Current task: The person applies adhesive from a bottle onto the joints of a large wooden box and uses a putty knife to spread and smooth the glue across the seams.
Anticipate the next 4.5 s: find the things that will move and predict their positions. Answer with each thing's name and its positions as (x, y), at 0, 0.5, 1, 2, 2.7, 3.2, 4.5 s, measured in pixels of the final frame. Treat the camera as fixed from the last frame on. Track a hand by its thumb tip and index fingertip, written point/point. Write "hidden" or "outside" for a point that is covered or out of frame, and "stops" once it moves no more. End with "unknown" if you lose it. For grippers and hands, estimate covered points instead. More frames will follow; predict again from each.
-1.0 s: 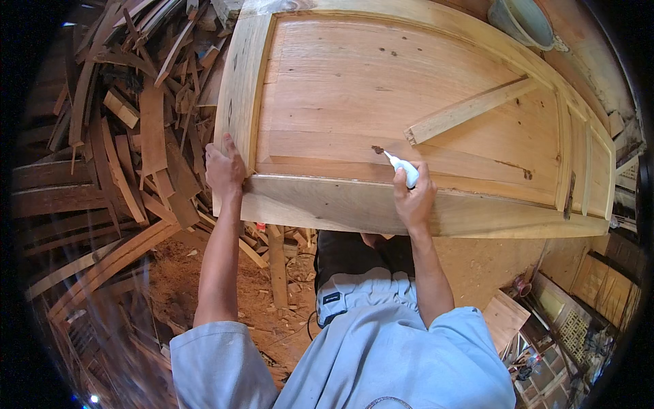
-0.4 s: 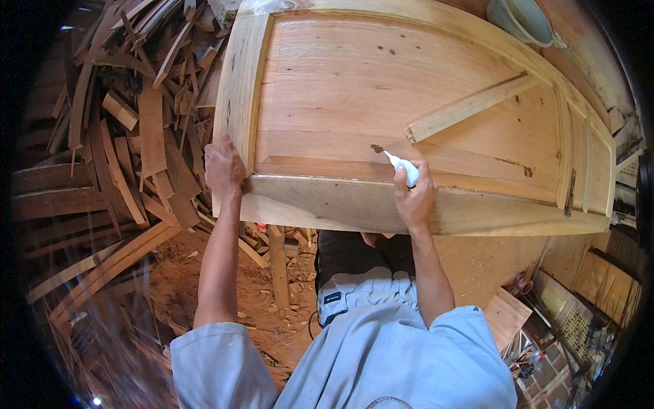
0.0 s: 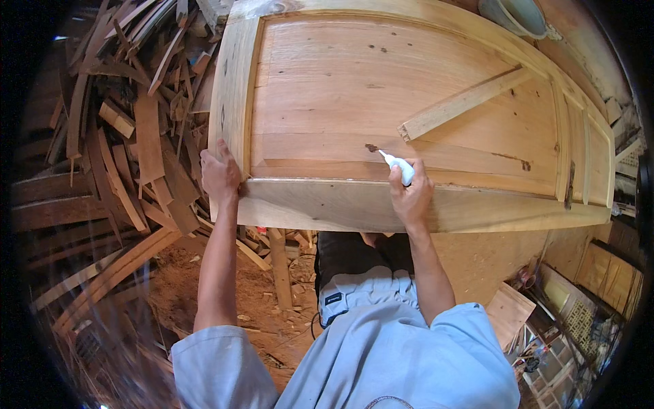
small white glue bottle: (401, 168) (403, 168) (415, 132) (399, 99) stops
right hand: (394, 165)/(402, 164) (397, 165)/(405, 165) (415, 133)/(415, 135) (393, 98)/(402, 99) stops

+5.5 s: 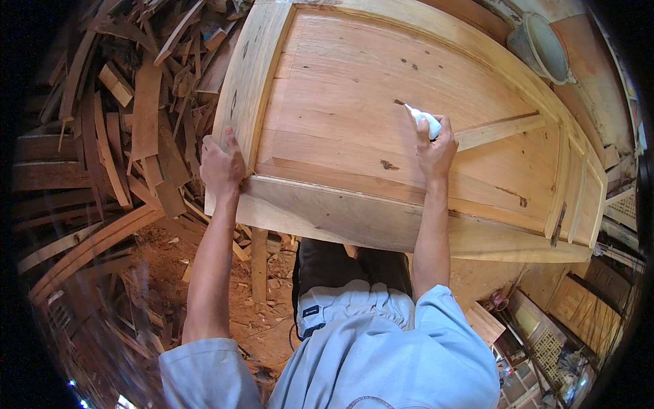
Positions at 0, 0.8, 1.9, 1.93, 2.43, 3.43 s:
small white glue bottle: (425, 122) (430, 122) (414, 88) (414, 88) (411, 88) (391, 90)
right hand: (421, 118)/(427, 121) (426, 117)/(431, 123) (412, 84)/(415, 90) (411, 84)/(414, 90) (407, 83)/(414, 88) (385, 87)/(394, 90)

